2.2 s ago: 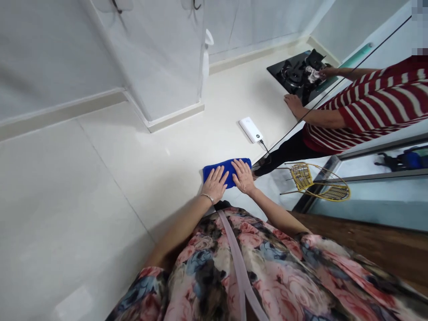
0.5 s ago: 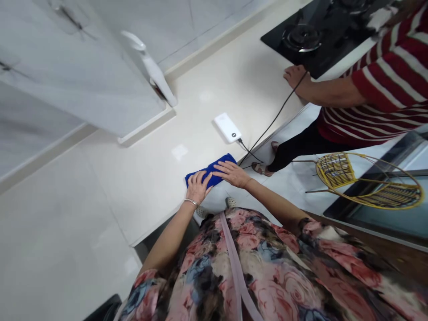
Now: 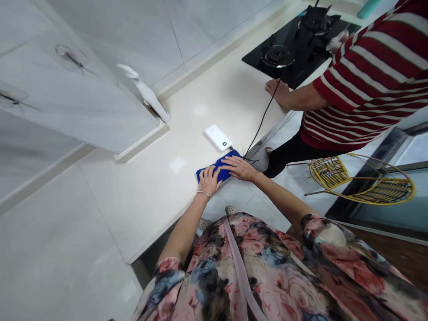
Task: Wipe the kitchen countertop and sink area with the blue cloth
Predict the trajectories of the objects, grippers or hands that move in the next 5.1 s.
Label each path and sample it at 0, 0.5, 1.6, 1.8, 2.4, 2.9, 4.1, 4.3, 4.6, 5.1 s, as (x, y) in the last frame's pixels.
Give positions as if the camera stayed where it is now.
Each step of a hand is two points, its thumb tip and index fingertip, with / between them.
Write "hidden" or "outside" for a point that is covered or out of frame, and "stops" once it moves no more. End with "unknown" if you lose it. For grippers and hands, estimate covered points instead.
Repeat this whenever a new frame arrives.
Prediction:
blue cloth: (219, 167) (218, 174) (160, 238) (153, 244) (139, 261) (156, 240) (148, 249) (141, 251) (133, 247) (114, 228)
left hand: (220, 180)/(219, 167) (218, 187)/(218, 173) (158, 252)/(160, 240) (148, 261)/(151, 247) (136, 274)/(131, 264) (157, 250)/(156, 238) (154, 261)/(139, 250) (155, 259)/(132, 253) (142, 255)/(127, 247) (117, 234)/(109, 224)
right hand: (229, 172)/(220, 167) (228, 179)/(219, 172) (172, 239)/(159, 239) (162, 247)/(151, 246) (143, 264)/(133, 263) (167, 240)/(155, 241) (162, 249)/(141, 251) (155, 253)/(137, 252) (141, 248)/(127, 247) (120, 231)/(108, 226)

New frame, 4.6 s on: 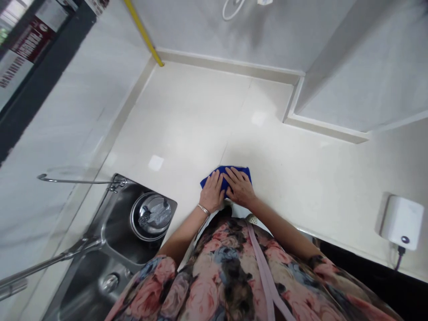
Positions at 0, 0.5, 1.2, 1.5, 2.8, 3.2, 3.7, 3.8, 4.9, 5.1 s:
blue cloth: (225, 179) (225, 149) (231, 179) (238, 191) (279, 206) (232, 182) (238, 158) (239, 156) (246, 93) (248, 88)
left hand: (223, 190)/(223, 175) (223, 155)/(225, 142) (226, 187)/(229, 170) (230, 201)/(238, 184) (262, 214)/(279, 202) (226, 200)/(231, 179) (235, 172)/(239, 154) (235, 168)/(240, 151) (243, 104)/(247, 87) (245, 97)/(250, 81)
right hand: (229, 187)/(222, 174) (228, 157)/(225, 144) (234, 188)/(231, 174) (242, 206)/(241, 189) (281, 216)/(282, 199) (233, 190)/(232, 175) (239, 166)/(239, 151) (240, 162)/(241, 148) (246, 97)/(248, 86) (249, 90)/(252, 80)

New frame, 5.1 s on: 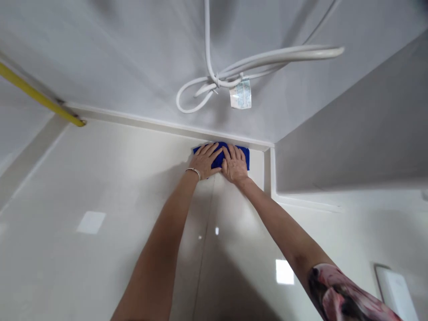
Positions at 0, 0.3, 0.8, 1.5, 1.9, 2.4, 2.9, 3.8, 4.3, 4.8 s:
blue cloth: (221, 156) (220, 154) (238, 171) (245, 251) (250, 286) (248, 255) (246, 250) (207, 156) (106, 177) (122, 250)
left hand: (219, 167)/(221, 149) (220, 165)/(222, 147) (240, 182)/(239, 163) (239, 273)/(244, 244) (238, 310)/(249, 284) (231, 273)/(237, 248) (101, 306)/(81, 294) (104, 308)/(76, 299) (110, 308)/(74, 304) (99, 314)/(84, 298)
right hand: (223, 160)/(223, 147) (223, 159)/(222, 145) (242, 176)/(242, 161) (246, 263)/(246, 241) (258, 301)/(256, 282) (249, 262)/(249, 239) (229, 265)/(225, 241) (188, 156)/(200, 142) (83, 194)/(84, 172) (111, 282)/(90, 267)

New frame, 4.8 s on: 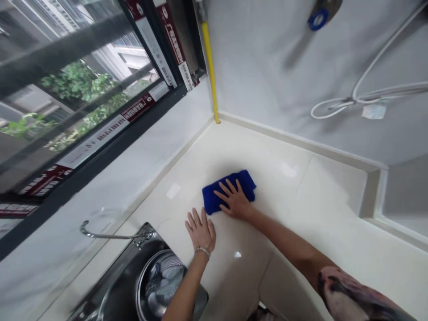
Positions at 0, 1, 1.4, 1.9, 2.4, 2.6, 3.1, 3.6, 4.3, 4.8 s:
blue cloth: (229, 192) (294, 162) (234, 158) (171, 194) (170, 210) (188, 237) (230, 262) (288, 274) (303, 255) (340, 232)
left hand: (207, 221)/(202, 208) (209, 221)/(203, 208) (210, 226)/(205, 210) (220, 225)/(212, 211) (214, 263)/(218, 251) (197, 299)/(199, 280) (233, 284)/(230, 262) (284, 292)/(285, 268) (323, 277)/(310, 244) (371, 257)/(345, 219)
right hand: (220, 206)/(214, 191) (277, 161)/(286, 152) (220, 162)/(225, 151) (161, 210)/(158, 196) (165, 226)/(157, 216) (187, 256)/(173, 247) (229, 291)/(216, 269) (292, 307)/(279, 279) outside outside

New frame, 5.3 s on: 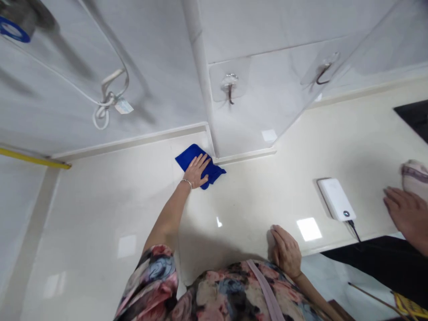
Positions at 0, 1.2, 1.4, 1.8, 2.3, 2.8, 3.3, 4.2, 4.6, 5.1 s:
blue cloth: (199, 166) (201, 151) (200, 158) (211, 194) (232, 216) (238, 185) (250, 205) (205, 219) (212, 209) (252, 175)
left hand: (208, 176)/(210, 161) (205, 144)/(205, 134) (205, 152)/(204, 142) (217, 188)/(218, 175) (241, 211)/(243, 195) (246, 177)/(247, 164) (259, 204)/(266, 190) (207, 219)/(219, 209) (233, 212)/(231, 195) (271, 182)/(273, 169)

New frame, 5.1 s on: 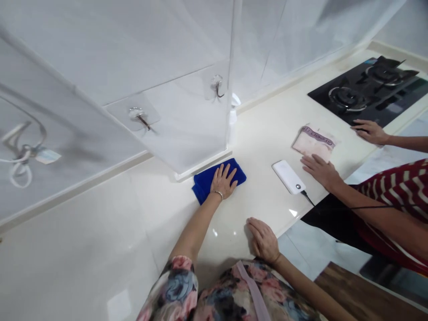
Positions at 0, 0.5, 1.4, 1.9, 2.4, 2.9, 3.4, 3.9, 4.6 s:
blue cloth: (219, 181) (220, 175) (190, 257) (194, 258) (199, 248) (191, 271) (176, 308) (181, 280) outside
left hand: (236, 181)/(236, 169) (238, 173)/(236, 161) (210, 246)/(205, 229) (154, 293)/(149, 277) outside outside outside outside outside
right hand: (255, 239)/(247, 225) (256, 239)/(246, 223) (256, 235)/(247, 224) (223, 236)/(220, 226) (211, 236)/(212, 224) (196, 258)/(201, 243) (164, 292)/(164, 273) (182, 298)/(167, 291) outside

